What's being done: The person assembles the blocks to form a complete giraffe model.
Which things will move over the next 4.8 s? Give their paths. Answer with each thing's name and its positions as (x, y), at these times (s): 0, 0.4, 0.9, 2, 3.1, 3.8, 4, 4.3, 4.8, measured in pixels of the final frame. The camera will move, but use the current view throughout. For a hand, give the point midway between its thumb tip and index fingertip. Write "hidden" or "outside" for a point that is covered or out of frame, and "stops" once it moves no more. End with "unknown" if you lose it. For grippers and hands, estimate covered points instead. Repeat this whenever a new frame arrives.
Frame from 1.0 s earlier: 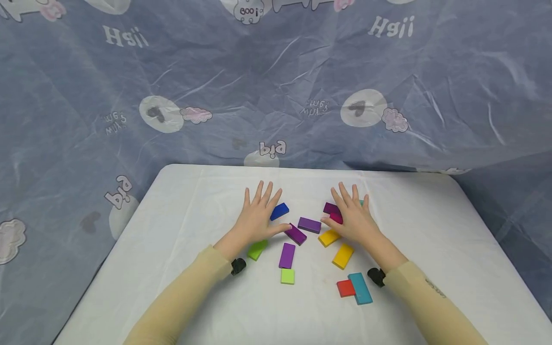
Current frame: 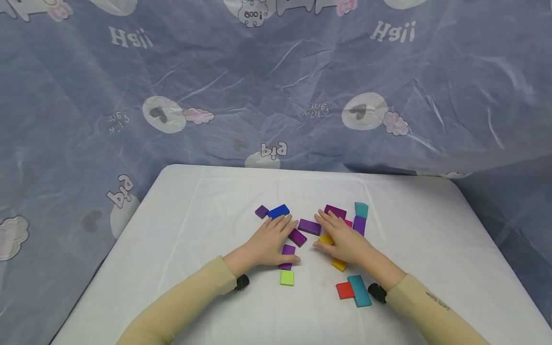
violet rectangular block: (310, 227) (310, 227) (309, 227) (306, 228) (298, 236) stops
left hand: (305, 241) (303, 242) (302, 244) (298, 251) (300, 247) stops
right hand: (321, 231) (319, 233) (320, 233) (315, 232) (309, 245) (312, 243) (320, 239) (336, 236) (339, 238)

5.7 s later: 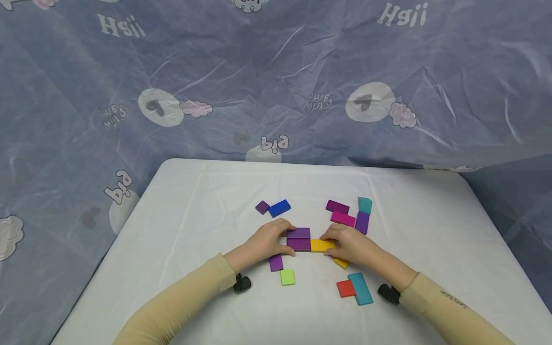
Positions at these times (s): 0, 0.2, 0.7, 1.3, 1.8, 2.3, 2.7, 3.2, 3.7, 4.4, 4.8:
magenta rectangular block: (343, 218) (343, 218) (343, 218) (340, 219) (341, 220) (334, 223) (321, 230) (321, 233) stops
right hand: (329, 248) (329, 248) (329, 245) (354, 219) (352, 223) (345, 225) (331, 231) (331, 234) (328, 245) stops

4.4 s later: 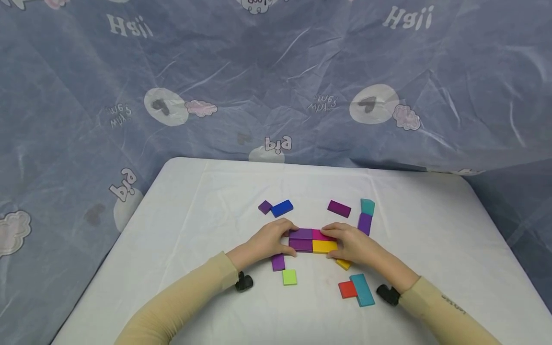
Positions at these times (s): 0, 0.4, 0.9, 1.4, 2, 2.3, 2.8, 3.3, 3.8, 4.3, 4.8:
purple rectangular block: (278, 262) (278, 262) (278, 262) (277, 256) (288, 268) (292, 267) (295, 265) stops
lime green square block: (290, 277) (290, 277) (290, 277) (290, 277) (290, 277) (290, 277) (290, 277) (290, 277) (308, 294) (295, 290) (291, 287)
left hand: (305, 243) (305, 243) (290, 233) (288, 258) (297, 272) (300, 272) (301, 270) (311, 281) (312, 298) (300, 295) (295, 292)

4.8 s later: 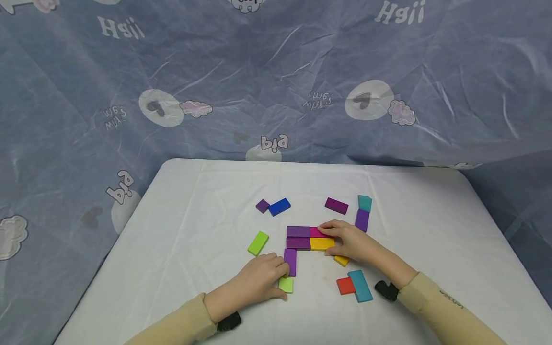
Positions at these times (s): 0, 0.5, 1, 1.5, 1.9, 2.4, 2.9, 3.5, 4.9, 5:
left hand: (292, 290) (294, 288) (298, 242) (303, 237) (303, 236) (308, 239) (301, 237) (300, 240) (301, 248) (301, 248)

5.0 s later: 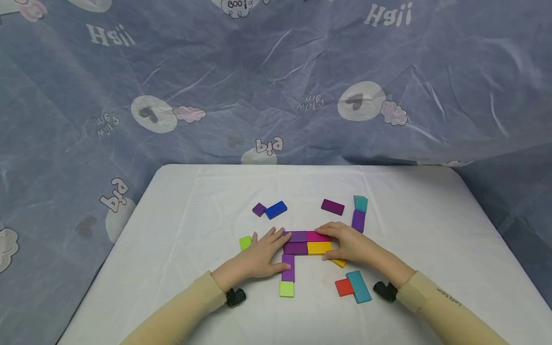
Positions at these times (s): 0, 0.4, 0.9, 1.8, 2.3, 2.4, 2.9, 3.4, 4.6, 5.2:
right hand: (325, 245) (324, 243) (342, 241) (345, 263) (341, 276) (340, 275) (338, 272) (336, 272) (344, 297) (344, 294)

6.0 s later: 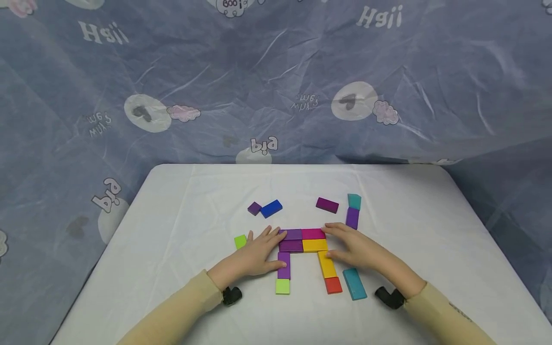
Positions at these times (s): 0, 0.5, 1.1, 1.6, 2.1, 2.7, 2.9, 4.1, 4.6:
teal rectangular block: (354, 284) (354, 284) (354, 284) (354, 284) (352, 283) (345, 258) (339, 239) (331, 231) (331, 231)
right hand: (331, 243) (327, 244) (326, 246) (335, 249) (355, 288) (350, 261) (344, 242) (335, 234) (335, 235)

